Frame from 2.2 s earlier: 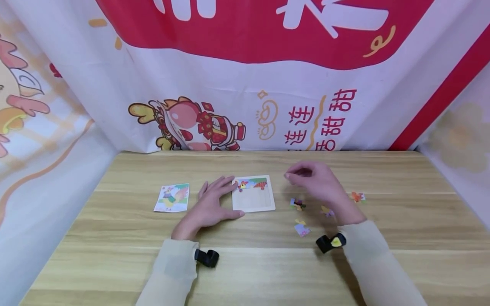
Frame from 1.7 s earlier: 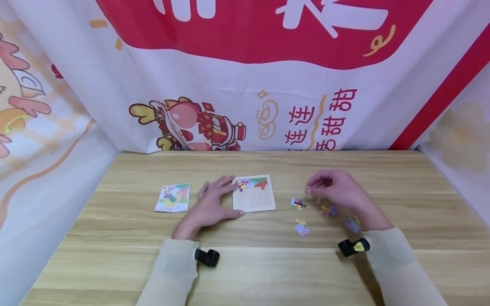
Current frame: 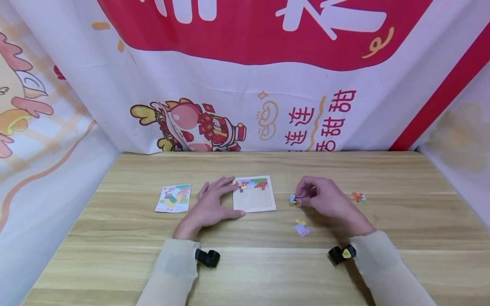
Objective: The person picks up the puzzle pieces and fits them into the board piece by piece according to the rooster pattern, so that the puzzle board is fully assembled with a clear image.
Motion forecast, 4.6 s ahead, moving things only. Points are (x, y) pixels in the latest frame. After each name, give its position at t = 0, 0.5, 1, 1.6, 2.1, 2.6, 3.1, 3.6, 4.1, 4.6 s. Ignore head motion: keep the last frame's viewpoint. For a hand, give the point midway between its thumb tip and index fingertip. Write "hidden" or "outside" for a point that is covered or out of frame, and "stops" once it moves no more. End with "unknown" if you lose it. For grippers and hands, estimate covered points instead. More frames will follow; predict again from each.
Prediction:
purple and green jigsaw piece: (296, 200) (292, 200) (280, 196) (253, 195) (242, 194) stops
right hand: (294, 198) (291, 194) (278, 192) (252, 192) (242, 191) stops

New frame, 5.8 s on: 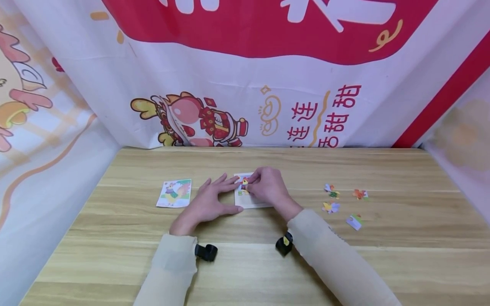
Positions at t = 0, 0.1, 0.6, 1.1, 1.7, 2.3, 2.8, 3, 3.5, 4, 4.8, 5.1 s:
right hand: (244, 186) (244, 187) (243, 190) (242, 190) (241, 192) (241, 191) (243, 191) (244, 190) (244, 190) (245, 190) (275, 182) (292, 178)

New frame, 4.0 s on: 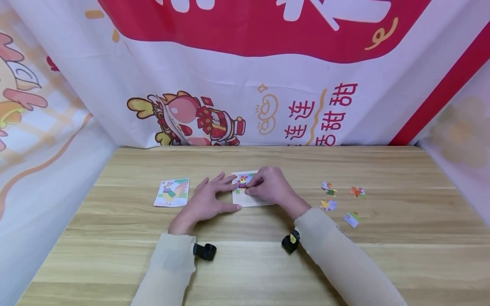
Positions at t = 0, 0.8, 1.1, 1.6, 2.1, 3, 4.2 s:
green and white jigsaw piece: (328, 188) (328, 188) (328, 188) (328, 188) (328, 188) (327, 186) (284, 180)
right hand: (242, 189) (273, 180) (289, 177) (321, 179) (326, 186) (325, 191) (285, 181)

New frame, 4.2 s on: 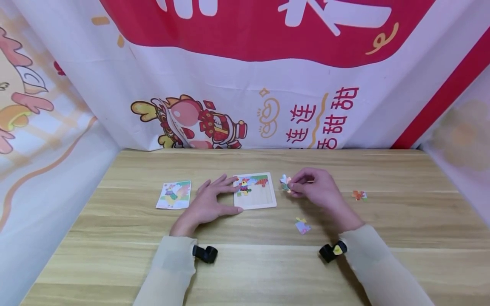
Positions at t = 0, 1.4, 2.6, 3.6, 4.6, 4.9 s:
green and white jigsaw piece: (286, 183) (255, 187) (252, 188) stops
right hand: (286, 184) (255, 188) stops

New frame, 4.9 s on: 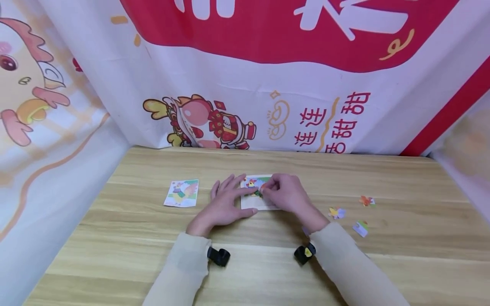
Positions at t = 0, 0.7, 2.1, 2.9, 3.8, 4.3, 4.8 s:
orange jigsaw piece: (367, 201) (367, 201) (369, 201) (361, 201) (326, 190) (292, 190) (271, 190)
right hand: (261, 190) (301, 195) (368, 202) (364, 200) (326, 188) (293, 186) (275, 186)

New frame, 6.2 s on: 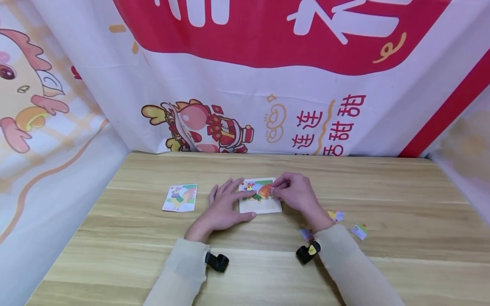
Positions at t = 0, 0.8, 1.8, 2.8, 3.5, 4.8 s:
right hand: (269, 189) (270, 190) (269, 191) (270, 187) (302, 190) (305, 223)

